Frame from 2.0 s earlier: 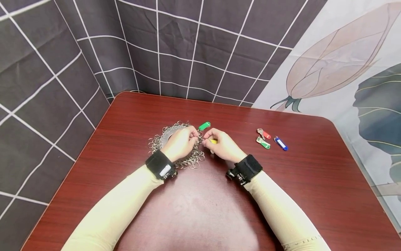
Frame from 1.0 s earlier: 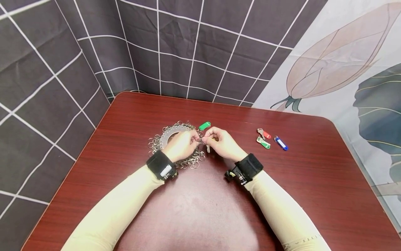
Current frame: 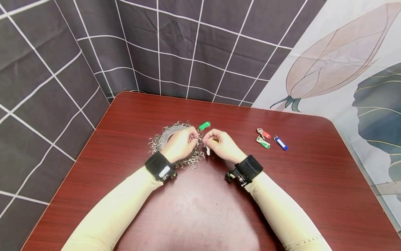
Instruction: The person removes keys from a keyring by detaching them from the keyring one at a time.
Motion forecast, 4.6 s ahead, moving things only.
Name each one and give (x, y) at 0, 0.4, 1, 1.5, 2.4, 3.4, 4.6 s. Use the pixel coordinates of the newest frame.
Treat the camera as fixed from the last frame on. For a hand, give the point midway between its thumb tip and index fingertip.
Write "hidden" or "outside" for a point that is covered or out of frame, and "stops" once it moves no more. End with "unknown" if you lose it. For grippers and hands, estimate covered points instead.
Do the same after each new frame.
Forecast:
key with yellow tag: (212, 144) (211, 144) (210, 145) (212, 145) (210, 146) (225, 143) (247, 138)
left hand: (199, 139) (200, 143) (201, 145) (199, 139) (199, 145) (190, 144) (185, 145)
right hand: (207, 141) (206, 140) (208, 139) (206, 145) (208, 139) (225, 137) (248, 133)

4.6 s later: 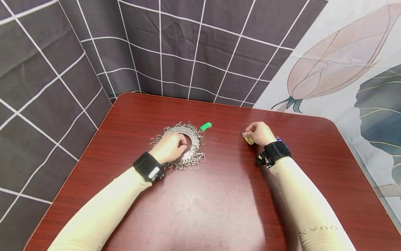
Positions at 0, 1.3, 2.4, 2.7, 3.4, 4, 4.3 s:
key with green tag: (206, 127) (205, 127) (215, 134) (215, 135) (212, 136) stops
left hand: (186, 145) (201, 131) (200, 136) (201, 136) (203, 138) (201, 136) (201, 134)
right hand: (249, 134) (210, 127) (214, 136) (213, 135) (210, 137) stops

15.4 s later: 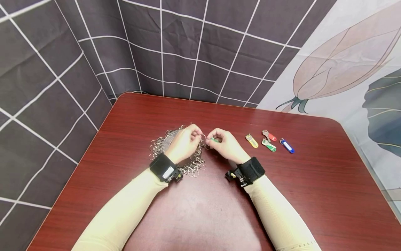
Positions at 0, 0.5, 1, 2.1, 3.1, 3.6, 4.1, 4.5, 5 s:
left hand: (203, 136) (204, 137) (207, 140) (205, 139) (206, 143) (204, 139) stops

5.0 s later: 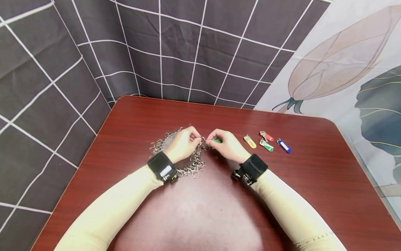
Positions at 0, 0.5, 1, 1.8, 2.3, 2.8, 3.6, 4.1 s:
key with green tag: (217, 141) (218, 139) (218, 138) (216, 140) (218, 143) (227, 147) (263, 159) (262, 157)
left hand: (202, 139) (205, 141) (204, 143) (203, 143) (205, 146) (205, 146) (199, 145) (197, 146)
right hand: (210, 142) (212, 140) (212, 140) (211, 142) (212, 144) (227, 148) (265, 154) (263, 153)

